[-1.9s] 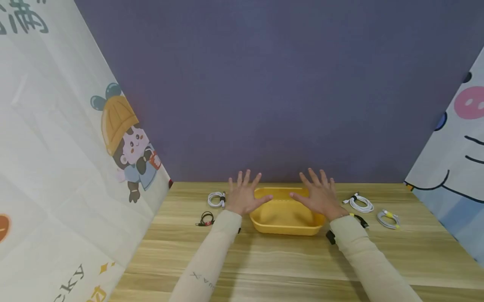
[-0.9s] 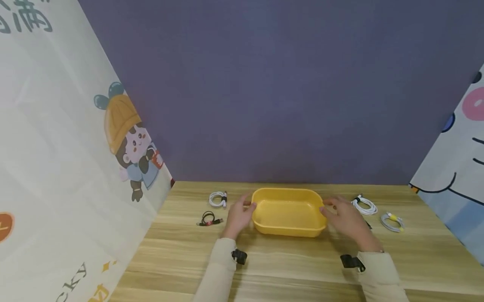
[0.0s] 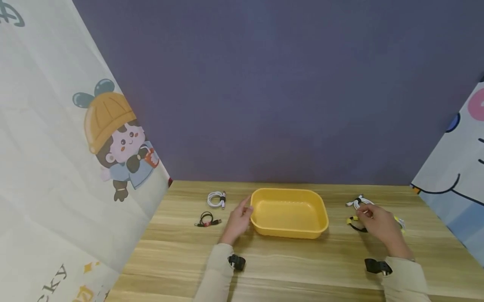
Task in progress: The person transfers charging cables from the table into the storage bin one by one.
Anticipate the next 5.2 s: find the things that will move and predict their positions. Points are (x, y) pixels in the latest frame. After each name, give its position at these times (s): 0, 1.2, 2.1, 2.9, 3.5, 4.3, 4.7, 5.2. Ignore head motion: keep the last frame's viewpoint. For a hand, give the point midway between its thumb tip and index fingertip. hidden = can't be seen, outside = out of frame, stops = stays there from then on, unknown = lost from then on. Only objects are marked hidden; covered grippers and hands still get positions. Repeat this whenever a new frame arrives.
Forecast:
black coiled cable with yellow ties: (357, 224) (358, 225) (356, 227) (349, 223) (344, 216) (339, 210) (333, 210) (328, 210)
right hand: (362, 213) (370, 226) (368, 231) (361, 226) (357, 219) (350, 213) (345, 212) (340, 212)

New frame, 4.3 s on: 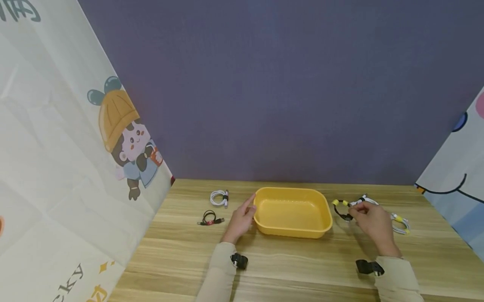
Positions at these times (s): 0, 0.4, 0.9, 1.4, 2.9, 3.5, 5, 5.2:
black coiled cable with yellow ties: (343, 210) (338, 209) (333, 209) (328, 210) (317, 214) (315, 217) (311, 223) (311, 223)
right hand: (355, 213) (350, 212) (344, 211) (339, 211) (327, 213) (322, 215) (318, 221) (320, 220)

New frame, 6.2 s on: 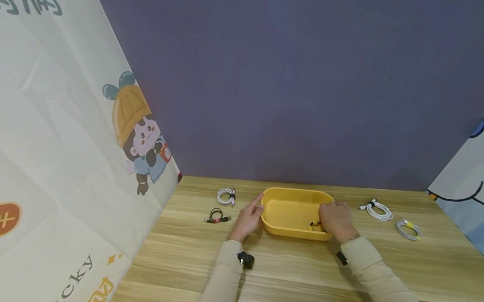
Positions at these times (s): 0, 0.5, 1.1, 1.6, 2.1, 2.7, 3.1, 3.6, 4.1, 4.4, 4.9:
right hand: (329, 221) (329, 220) (325, 212) (342, 205) (361, 203) (372, 203) (374, 207) (375, 210) (376, 214) stops

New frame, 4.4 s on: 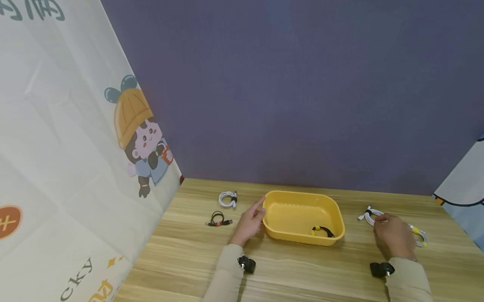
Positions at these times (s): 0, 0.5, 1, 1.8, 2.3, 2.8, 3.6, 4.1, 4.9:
white coiled cable with black strap: (374, 216) (374, 217) (371, 218) (366, 219) (364, 218) (361, 216) (355, 209) (350, 204) (341, 202)
right hand: (383, 223) (381, 225) (379, 225) (375, 219) (374, 216) (372, 213) (368, 206) (363, 204) (355, 200)

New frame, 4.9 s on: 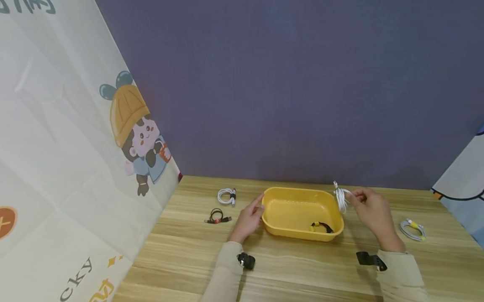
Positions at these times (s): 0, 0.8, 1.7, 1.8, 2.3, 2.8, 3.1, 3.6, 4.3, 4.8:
white coiled cable with black strap: (341, 199) (333, 198) (324, 203) (323, 204) (321, 207) (320, 209) (319, 209) (316, 210) (312, 212) (311, 211)
right hand: (354, 197) (344, 196) (335, 202) (334, 203) (332, 206) (330, 207) (329, 208) (327, 209) (317, 212) (313, 218)

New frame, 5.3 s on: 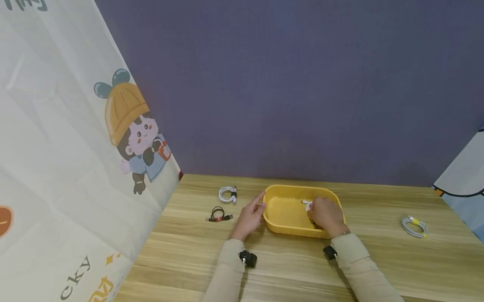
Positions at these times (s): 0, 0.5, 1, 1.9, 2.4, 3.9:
right hand: (316, 216) (317, 216) (320, 211) (354, 190) (366, 190) (402, 200)

